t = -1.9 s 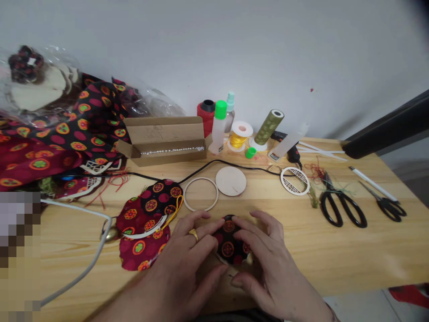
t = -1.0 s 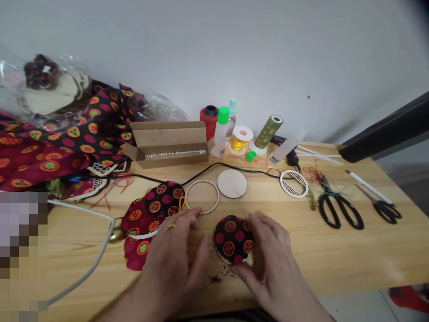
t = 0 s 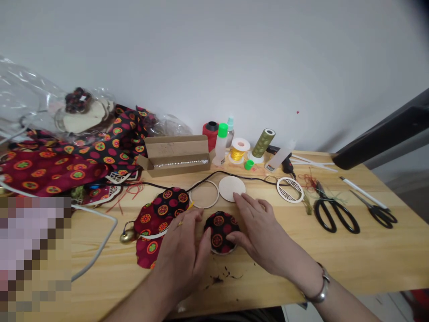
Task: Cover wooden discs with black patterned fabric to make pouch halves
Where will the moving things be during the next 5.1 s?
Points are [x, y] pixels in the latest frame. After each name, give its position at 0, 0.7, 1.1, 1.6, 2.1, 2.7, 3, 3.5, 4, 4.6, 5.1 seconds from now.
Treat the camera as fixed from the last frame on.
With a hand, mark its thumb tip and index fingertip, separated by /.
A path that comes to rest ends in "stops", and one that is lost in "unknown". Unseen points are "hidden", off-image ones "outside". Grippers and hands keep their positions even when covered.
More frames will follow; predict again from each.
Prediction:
left hand: [206, 231]/[205, 215] [202, 231]/[204, 220] [202, 231]/[206, 219] [204, 231]/[208, 218] [205, 234]/[210, 218] [209, 231]/[213, 221] [208, 230]/[211, 220] [206, 227]/[207, 218] [205, 228]/[211, 217] [211, 249]/[215, 242] [212, 245]/[217, 242]
right hand: [228, 232]/[233, 197] [267, 219]/[265, 200] [274, 210]/[264, 198] [265, 210]/[258, 198] [255, 216]/[242, 194] [256, 209]/[244, 196] [251, 217]/[239, 201] [252, 210]/[252, 226] [249, 242]/[242, 211] [248, 256]/[254, 225] [250, 261]/[246, 229]

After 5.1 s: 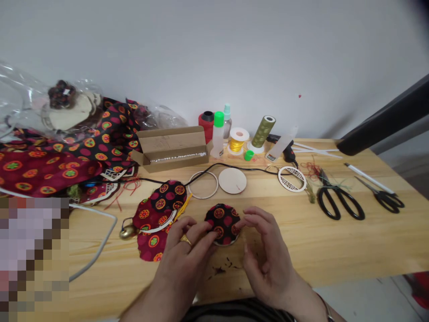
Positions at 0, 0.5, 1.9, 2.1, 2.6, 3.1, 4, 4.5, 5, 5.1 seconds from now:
left hand: [213, 237]/[217, 234] [210, 238]/[218, 233] [209, 238]/[216, 235] [210, 241]/[215, 235] [215, 227]/[219, 214] [222, 234]/[223, 222] [220, 237]/[223, 229] [223, 236]/[229, 237] [227, 236]/[231, 240] [226, 236]/[231, 241]
right hand: [251, 252]/[246, 220] [248, 266]/[230, 235] [247, 265]/[231, 232] [251, 245]/[244, 213] [241, 213]/[230, 199] [241, 217]/[232, 197] [242, 217]/[231, 198] [248, 212]/[235, 198] [245, 214]/[231, 202] [245, 214]/[231, 202]

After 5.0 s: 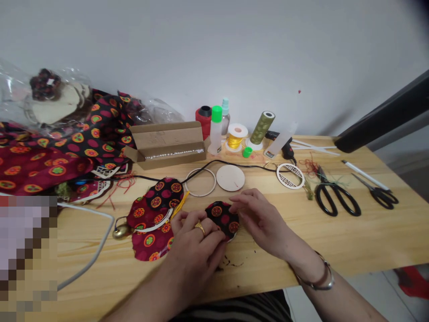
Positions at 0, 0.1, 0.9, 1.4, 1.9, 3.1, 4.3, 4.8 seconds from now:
left hand: [224, 234]/[229, 238] [224, 234]/[228, 239] [225, 234]/[226, 240] [222, 232]/[224, 241] [224, 233]/[225, 241] [215, 230]/[218, 230] [215, 231]/[216, 232] [209, 230]/[211, 230]
right hand: [243, 211]/[229, 199] [243, 211]/[229, 199] [243, 212]/[228, 200] [243, 212]/[228, 200] [236, 223]/[226, 201] [235, 224]/[218, 205] [245, 218]/[226, 202] [248, 218]/[231, 207]

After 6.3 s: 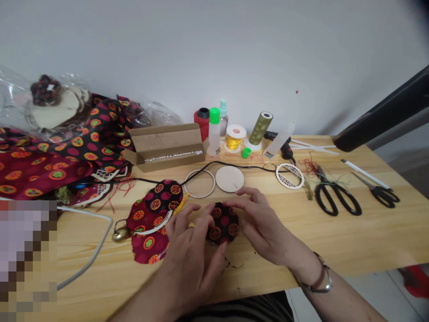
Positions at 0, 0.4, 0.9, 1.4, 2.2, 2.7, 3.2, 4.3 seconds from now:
left hand: [216, 241]/[218, 211] [210, 234]/[213, 222] [202, 238]/[205, 230] [200, 246]/[205, 223] [200, 250]/[208, 227] [206, 267]/[221, 248] [206, 267]/[220, 249] [209, 269]/[225, 251]
right hand: [248, 222]/[226, 205] [249, 219]/[231, 210] [254, 221]/[233, 210] [258, 228]/[236, 219] [256, 230]/[235, 222] [254, 248]/[223, 247] [257, 240]/[232, 239] [255, 246]/[230, 249]

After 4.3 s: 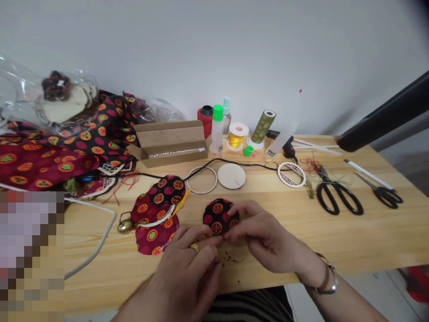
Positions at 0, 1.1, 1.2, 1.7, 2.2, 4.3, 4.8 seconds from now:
left hand: [210, 261]/[226, 245] [205, 241]/[208, 214] [206, 240]/[208, 212] [215, 244]/[216, 221] [212, 242]/[212, 223] [200, 234]/[204, 209] [201, 234]/[204, 209]
right hand: [255, 241]/[231, 242] [256, 221]/[235, 211] [250, 222]/[230, 211] [231, 260]/[227, 227] [263, 221]/[247, 208] unknown

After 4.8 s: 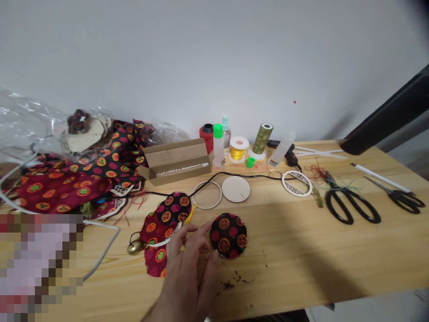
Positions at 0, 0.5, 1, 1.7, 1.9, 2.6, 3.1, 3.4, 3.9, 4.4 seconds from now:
left hand: [209, 251]/[211, 225] [210, 255]/[212, 226] [219, 260]/[217, 222] [226, 259]/[223, 221] [218, 257]/[216, 222] [207, 255]/[213, 233] [208, 280]/[221, 248] [213, 291]/[225, 255] [210, 277]/[222, 248] [208, 261]/[217, 234]

